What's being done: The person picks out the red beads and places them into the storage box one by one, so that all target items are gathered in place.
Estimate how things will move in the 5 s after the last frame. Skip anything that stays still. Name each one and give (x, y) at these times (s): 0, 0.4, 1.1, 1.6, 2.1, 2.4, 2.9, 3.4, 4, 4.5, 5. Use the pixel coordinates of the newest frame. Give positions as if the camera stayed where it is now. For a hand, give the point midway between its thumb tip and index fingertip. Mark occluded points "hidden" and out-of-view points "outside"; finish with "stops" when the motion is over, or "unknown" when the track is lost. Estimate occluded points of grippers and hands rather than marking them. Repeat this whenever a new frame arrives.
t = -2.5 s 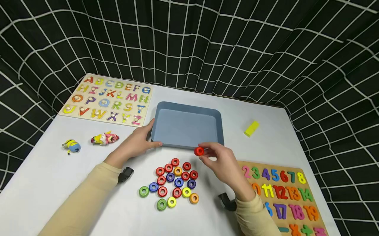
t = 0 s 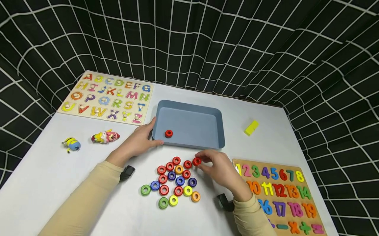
red ring bead: (197, 161) (183, 136) (176, 136) stops
red ring bead: (188, 165) (188, 165) (188, 165) (188, 165) (187, 165) (189, 155) (185, 135) stops
red ring bead: (176, 161) (176, 161) (176, 161) (176, 161) (176, 161) (176, 161) (176, 161) (176, 161) (176, 161) (176, 162) (191, 142)
right hand: (199, 162) (186, 136) (187, 134) (192, 162) (190, 167) (192, 157) (189, 136) (190, 135) (178, 155) (180, 162) (194, 143)

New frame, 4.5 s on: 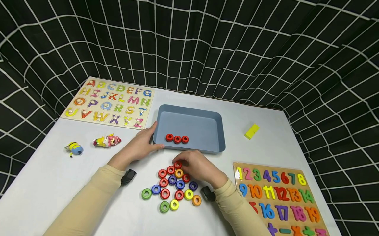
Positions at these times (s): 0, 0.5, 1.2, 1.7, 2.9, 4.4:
red ring bead: (177, 165) (192, 145) (195, 141) stops
red ring bead: (186, 178) (186, 178) (186, 178) (186, 178) (207, 141) (203, 141)
right hand: (181, 165) (195, 146) (198, 140) (197, 155) (209, 142) (181, 198)

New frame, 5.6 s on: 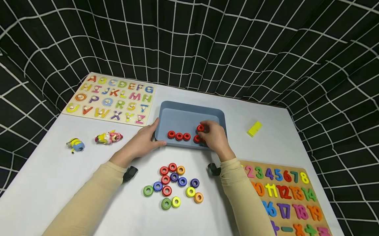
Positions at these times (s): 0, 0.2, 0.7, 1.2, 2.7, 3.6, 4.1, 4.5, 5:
red ring bead: (172, 167) (172, 167) (172, 167) (173, 167) (189, 128) stops
red ring bead: (164, 170) (164, 170) (164, 170) (164, 170) (164, 170) (164, 172) (174, 160) (208, 132) (208, 131)
right hand: (203, 128) (203, 128) (188, 131) (174, 166) (193, 127) (167, 171) (175, 160) (208, 132) (212, 127)

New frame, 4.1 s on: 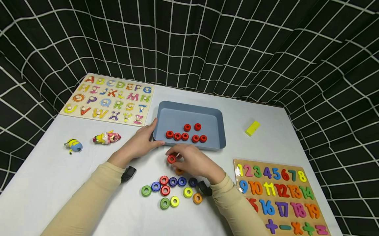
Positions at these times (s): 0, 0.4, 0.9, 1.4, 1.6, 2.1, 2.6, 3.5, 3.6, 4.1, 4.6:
red ring bead: (172, 159) (206, 131) stops
red ring bead: (164, 180) (164, 180) (164, 180) (164, 180) (164, 180) (164, 181) (183, 153) (211, 136) stops
right hand: (173, 160) (206, 131) (210, 127) (196, 136) (173, 163) (166, 184) (185, 155) (214, 133) (214, 133) (174, 173) (168, 195)

